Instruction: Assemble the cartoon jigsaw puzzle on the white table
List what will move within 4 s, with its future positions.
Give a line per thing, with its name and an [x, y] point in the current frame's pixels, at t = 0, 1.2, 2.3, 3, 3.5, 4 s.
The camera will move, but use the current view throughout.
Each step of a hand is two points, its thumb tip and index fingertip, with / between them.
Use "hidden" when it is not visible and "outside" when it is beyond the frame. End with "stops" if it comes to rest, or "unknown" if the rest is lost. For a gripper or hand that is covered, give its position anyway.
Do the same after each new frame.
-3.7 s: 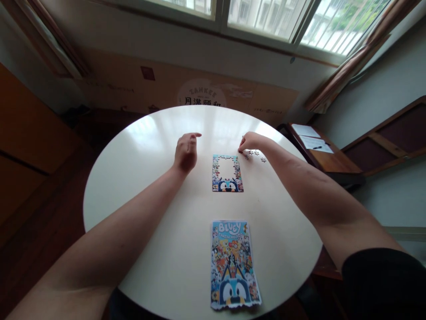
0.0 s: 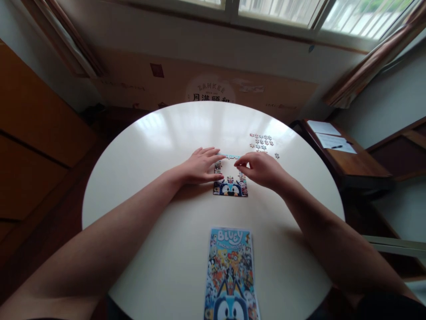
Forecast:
left hand: [223, 178]/[226, 159] [222, 168]/[224, 154] [218, 163]/[219, 152] [212, 148]/[208, 154] unknown
right hand: [240, 168]/[234, 169] [242, 170]/[234, 172] [242, 180]/[229, 184] [300, 122]/[292, 142] [293, 139]/[286, 150] [287, 141]/[285, 152]

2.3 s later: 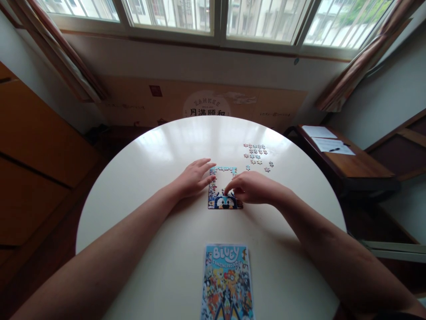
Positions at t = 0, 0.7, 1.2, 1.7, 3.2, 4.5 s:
left hand: [214, 176]/[215, 165] [207, 163]/[204, 169] unknown
right hand: [238, 193]/[225, 197] [288, 133]/[284, 152] [286, 148]/[280, 159] [281, 150]/[279, 161] [278, 161]/[270, 160] [276, 161]/[269, 160]

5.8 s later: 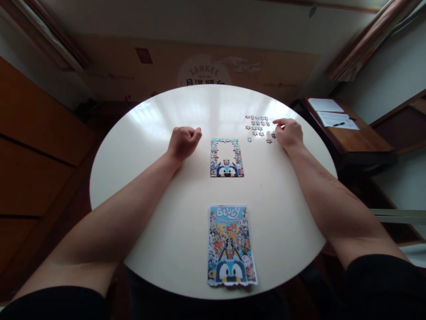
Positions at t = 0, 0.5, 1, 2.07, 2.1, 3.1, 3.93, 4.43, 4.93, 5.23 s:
orange and blue jigsaw piece: [269, 140] [269, 140] [269, 140] [265, 138] [265, 138] [264, 137] [263, 134] [262, 134] hidden hidden
left hand: [199, 130]/[193, 146] [191, 126]/[182, 138] [188, 132]/[178, 136] stops
right hand: [279, 127]/[273, 123] [279, 126]/[272, 121] [281, 126]/[270, 118] [267, 142]/[262, 139] [267, 142]/[262, 140] [266, 140]/[262, 139] [264, 135]/[262, 135] [264, 133]/[262, 134] [257, 127]/[253, 122] [255, 126]/[253, 119]

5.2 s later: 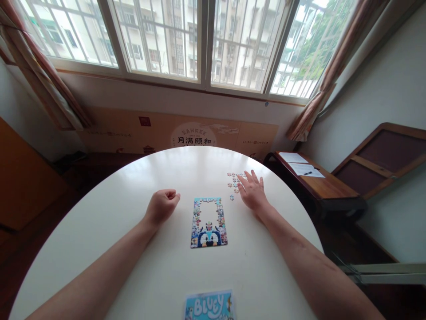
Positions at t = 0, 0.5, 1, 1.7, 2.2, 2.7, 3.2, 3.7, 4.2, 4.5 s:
dark-patterned jigsaw piece: hidden hidden hidden hidden [254, 193] [254, 193] [254, 192] [257, 197] [211, 206] [210, 207]
orange jigsaw piece: [230, 185] [230, 187] [224, 195] [223, 199] stops
left hand: [179, 195]/[165, 202] [180, 196]/[167, 202] [183, 198]/[171, 202] [183, 196]/[172, 203] [197, 207]/[199, 199] [195, 208]/[198, 200] [196, 209]/[199, 199] [195, 204]/[198, 196] [209, 214]/[207, 208] [205, 209]/[206, 209]
right hand: [240, 184]/[237, 177] [232, 189]/[230, 185] [227, 195]/[225, 196] [239, 190]/[232, 186] [264, 182]/[255, 176] [261, 186]/[254, 183] [254, 193]/[253, 189] [256, 198]/[256, 195] [212, 202]/[216, 203] [210, 205]/[213, 205]

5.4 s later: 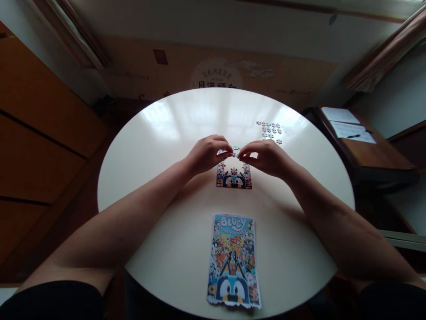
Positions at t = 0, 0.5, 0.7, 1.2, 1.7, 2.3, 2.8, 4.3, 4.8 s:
dark-patterned jigsaw piece: [236, 155] [233, 165] [233, 166] [231, 167] [232, 166] [232, 165] hidden [232, 165] [232, 165]
left hand: [233, 153]/[232, 155] [225, 157]/[230, 153] [224, 159]/[229, 155] [224, 160]/[227, 158] [224, 158]/[227, 157] [228, 162]/[232, 149] [228, 163]/[231, 148] [196, 123]/[204, 126] [196, 124]/[204, 127]
right hand: [240, 159]/[238, 161] [238, 166]/[236, 170] [238, 167]/[234, 171] [238, 167]/[234, 173] [238, 165]/[240, 174] [240, 166]/[233, 170] [284, 126]/[275, 121] [282, 132]/[276, 127] [271, 142]/[268, 138]

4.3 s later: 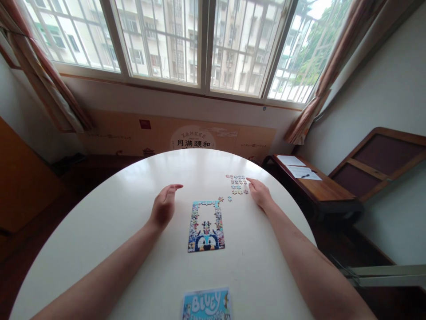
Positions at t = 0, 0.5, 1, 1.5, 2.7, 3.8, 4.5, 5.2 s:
yellow-green jigsaw piece: [240, 192] [240, 192] [242, 196] [242, 197] [243, 211] stops
left hand: [174, 187]/[182, 187] [174, 187]/[183, 188] [178, 187]/[186, 188] [181, 189]/[188, 190] [193, 201]/[196, 200] [190, 197]/[192, 198] [184, 192]/[185, 197] [184, 193]/[185, 198]
right hand: [251, 184]/[246, 179] [244, 193]/[241, 190] [246, 196]/[246, 195] [247, 197]/[246, 196] [246, 211]/[246, 211] [255, 182]/[251, 176] [253, 176]/[249, 171] [238, 187]/[236, 187]

